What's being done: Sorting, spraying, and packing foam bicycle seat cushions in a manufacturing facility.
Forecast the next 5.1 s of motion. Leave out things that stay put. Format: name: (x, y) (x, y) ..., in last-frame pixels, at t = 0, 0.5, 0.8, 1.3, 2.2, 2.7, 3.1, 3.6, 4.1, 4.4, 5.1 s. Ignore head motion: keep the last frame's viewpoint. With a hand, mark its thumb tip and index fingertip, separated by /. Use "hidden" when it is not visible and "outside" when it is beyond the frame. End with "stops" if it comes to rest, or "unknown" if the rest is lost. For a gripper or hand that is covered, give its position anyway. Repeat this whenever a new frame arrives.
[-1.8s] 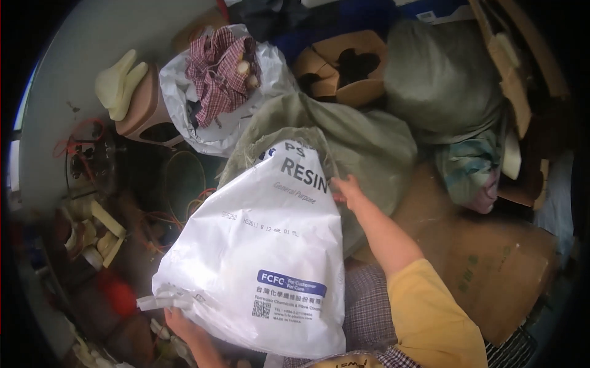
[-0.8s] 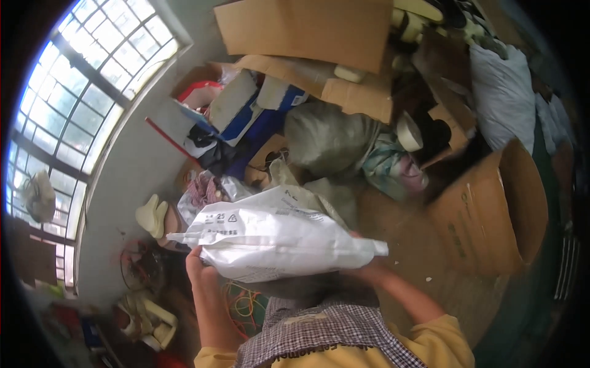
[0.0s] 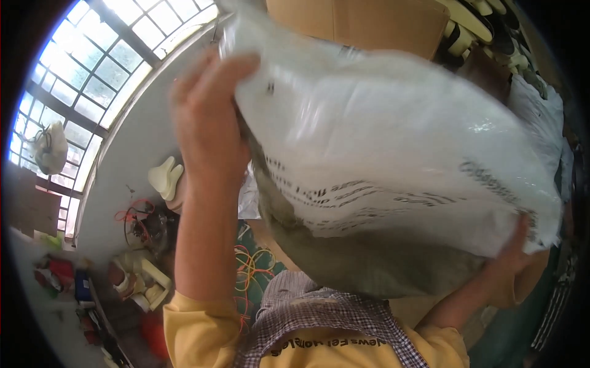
white printed resin sack: (387, 152) (386, 166) (406, 139) (399, 116) (233, 234) (187, 337) outside outside (208, 343) (203, 279) (276, 223)
gray-green woven sack: (360, 262) (340, 213) (350, 219) (359, 227) (352, 193) stops
foam seat cushion with green string: hidden hidden hidden hidden hidden hidden hidden hidden (205, 342) (218, 302) (264, 268)
left hand: (245, 74)/(251, 70) (289, 166)/(285, 184) (288, 209)/(286, 215) (316, 232)/(311, 229) (180, 296)/(189, 276) (181, 351)/(183, 339) outside outside (217, 357)/(218, 355) (200, 329)/(199, 317) (227, 266)/(221, 243)
right hand: (524, 216)/(526, 222) (454, 187)/(462, 184) (477, 136)/(477, 142) (501, 88)/(497, 94) (241, 301)/(232, 295) (238, 351)/(232, 350) (172, 283)/(177, 279) outside (223, 356)/(219, 357) (206, 279)/(203, 266) (276, 254)/(273, 239)

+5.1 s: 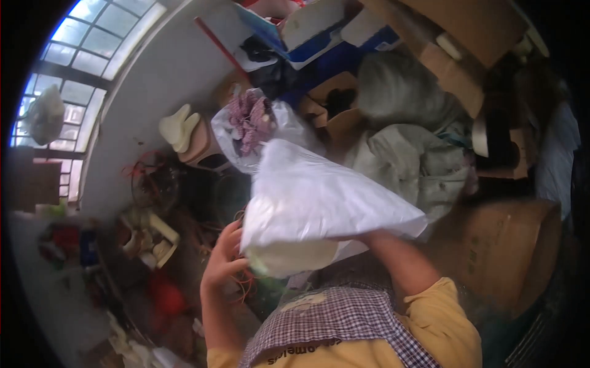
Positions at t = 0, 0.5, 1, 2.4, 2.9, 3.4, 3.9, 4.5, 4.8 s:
white printed resin sack: (318, 207) (353, 218) (294, 233) (252, 255) (322, 202) (312, 188) (299, 165) (329, 166) (298, 175)
gray-green woven sack: (410, 170) (410, 170) (410, 170) (410, 170) (410, 170) (388, 148) (359, 158) (416, 167) (359, 121)
foam seat cushion with green string: (295, 256) (320, 241) (418, 175) (403, 209) (488, 186) (378, 183) (382, 167) (388, 144) hidden
left hand: (253, 257)/(246, 226) (301, 197)/(299, 178) (218, 224)/(220, 232) (209, 296)/(212, 298) (365, 193)/(367, 177) (346, 179)/(345, 179) (259, 169)/(260, 155) (304, 144)/(313, 126) (217, 188)/(212, 179)
right hand: (312, 242)/(308, 219) (341, 221)/(334, 204) (450, 198)/(451, 185) (407, 218)/(403, 225) (485, 208)/(490, 212) (397, 194)/(396, 185) (376, 190)/(375, 181) (456, 172)/(454, 170) (392, 189)/(389, 184)

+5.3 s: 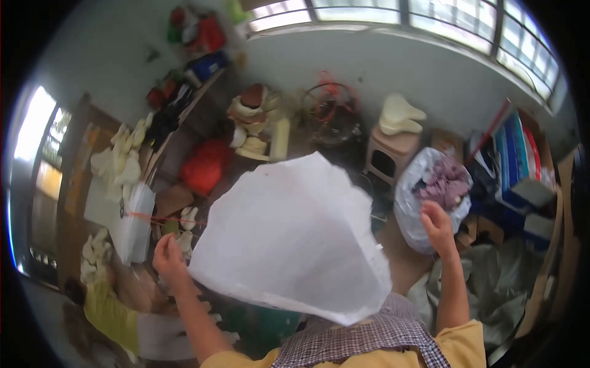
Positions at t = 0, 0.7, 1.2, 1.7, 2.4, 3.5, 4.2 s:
white printed resin sack: (290, 239) (170, 251) (177, 163) (188, 110) (292, 33) (278, 38) (287, 40)
left hand: (174, 239)/(175, 235) (129, 280)/(126, 276) (127, 165)/(128, 163) (148, 124)/(152, 123) (168, 138)/(168, 139) (235, 13)/(233, 9) (259, 2)/(259, 3)
right hand: (421, 221)/(421, 210) (196, 221)/(190, 204) (199, 164)/(194, 161) (194, 99)/(192, 99) outside outside outside

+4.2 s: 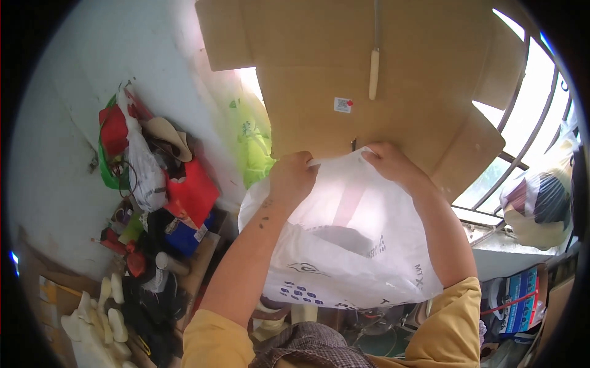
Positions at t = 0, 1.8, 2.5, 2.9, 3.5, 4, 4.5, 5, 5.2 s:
white printed resin sack: (341, 235) (288, 310) stops
left hand: (317, 166)/(311, 162) outside outside outside outside outside outside outside outside
right hand: (365, 155)/(364, 154) (228, 324)/(218, 306) outside outside outside outside unknown

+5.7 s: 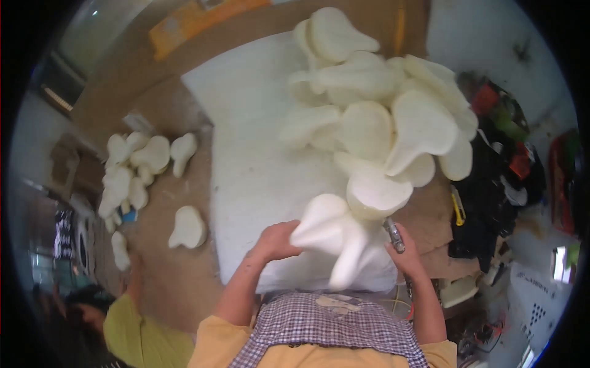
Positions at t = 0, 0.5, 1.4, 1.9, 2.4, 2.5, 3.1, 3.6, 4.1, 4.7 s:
metal spray gun: (394, 235) (341, 245) (353, 289) (330, 312) (318, 308) (325, 311) (412, 304) (367, 298) (369, 287) (357, 289)
cream foam seat cushion: (321, 223) (254, 257) (254, 224) (232, 223) (251, 222) (241, 219) (181, 221) stops
cream foam seat cushion: (376, 190) (376, 190) (376, 190) (376, 190) (376, 190) (376, 190) (318, 196) (255, 209) (205, 206) (205, 206)
cream foam seat cushion: (360, 248) (360, 248) (360, 248) (360, 248) (360, 248) (360, 248) (360, 248) (360, 248) (334, 247) (360, 268)
left hand: (302, 248)/(301, 225) (235, 251)/(242, 229) (287, 238)/(279, 210) (223, 249)/(213, 238) (246, 249)/(237, 245) (236, 245)/(230, 242) (294, 215)/(288, 195) (244, 233)/(234, 219) (315, 230)/(301, 220) (342, 277)/(336, 255)
right hand: (392, 244)/(400, 223) (351, 256)/(352, 227) (364, 297)/(374, 262) (351, 318)/(348, 284) (344, 315)/(340, 276) (351, 317)/(348, 280) (410, 319)/(422, 275) (382, 310)/(383, 265) (380, 300)/(385, 257) (369, 301)/(374, 259)

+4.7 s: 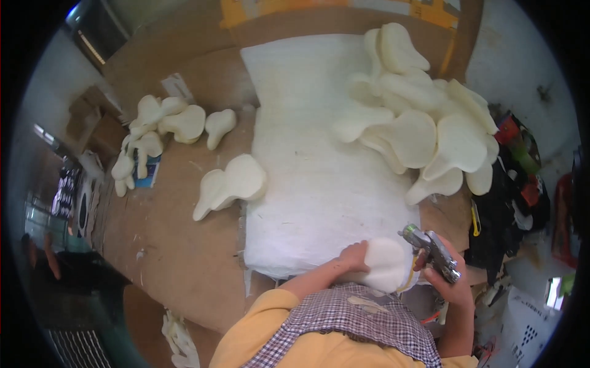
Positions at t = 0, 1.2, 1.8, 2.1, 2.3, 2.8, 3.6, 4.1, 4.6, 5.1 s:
metal spray gun: (431, 251) (449, 255) (462, 257) (451, 242) (453, 231) (462, 204) (440, 194) (415, 199) (498, 204) (484, 200)
cream foam seat cushion: (384, 264) (341, 193) (336, 199) (334, 197) (310, 200) (167, 225) stops
cream foam seat cushion: (358, 121) (358, 121) (358, 121) (358, 121) (358, 121) (358, 121) (307, 157) (203, 227) (222, 223) (222, 223)
left hand: (369, 270)/(364, 248) (306, 205)/(293, 191) (337, 216)/(320, 206) (330, 217)/(313, 205) (298, 216)/(284, 206) (344, 155)/(335, 132) (286, 178)/(283, 169) (203, 250)/(197, 249) (344, 101)/(332, 96) (366, 81)/(356, 75)
right hand: (424, 274)/(429, 237) (439, 274)/(446, 240) (457, 275)/(457, 242) (446, 264)/(443, 231) (449, 254)/(446, 220) (457, 222)/(459, 192) (435, 214)/(433, 183) (414, 214)/(412, 189) (488, 202)/(496, 197) (477, 199)/(486, 196)

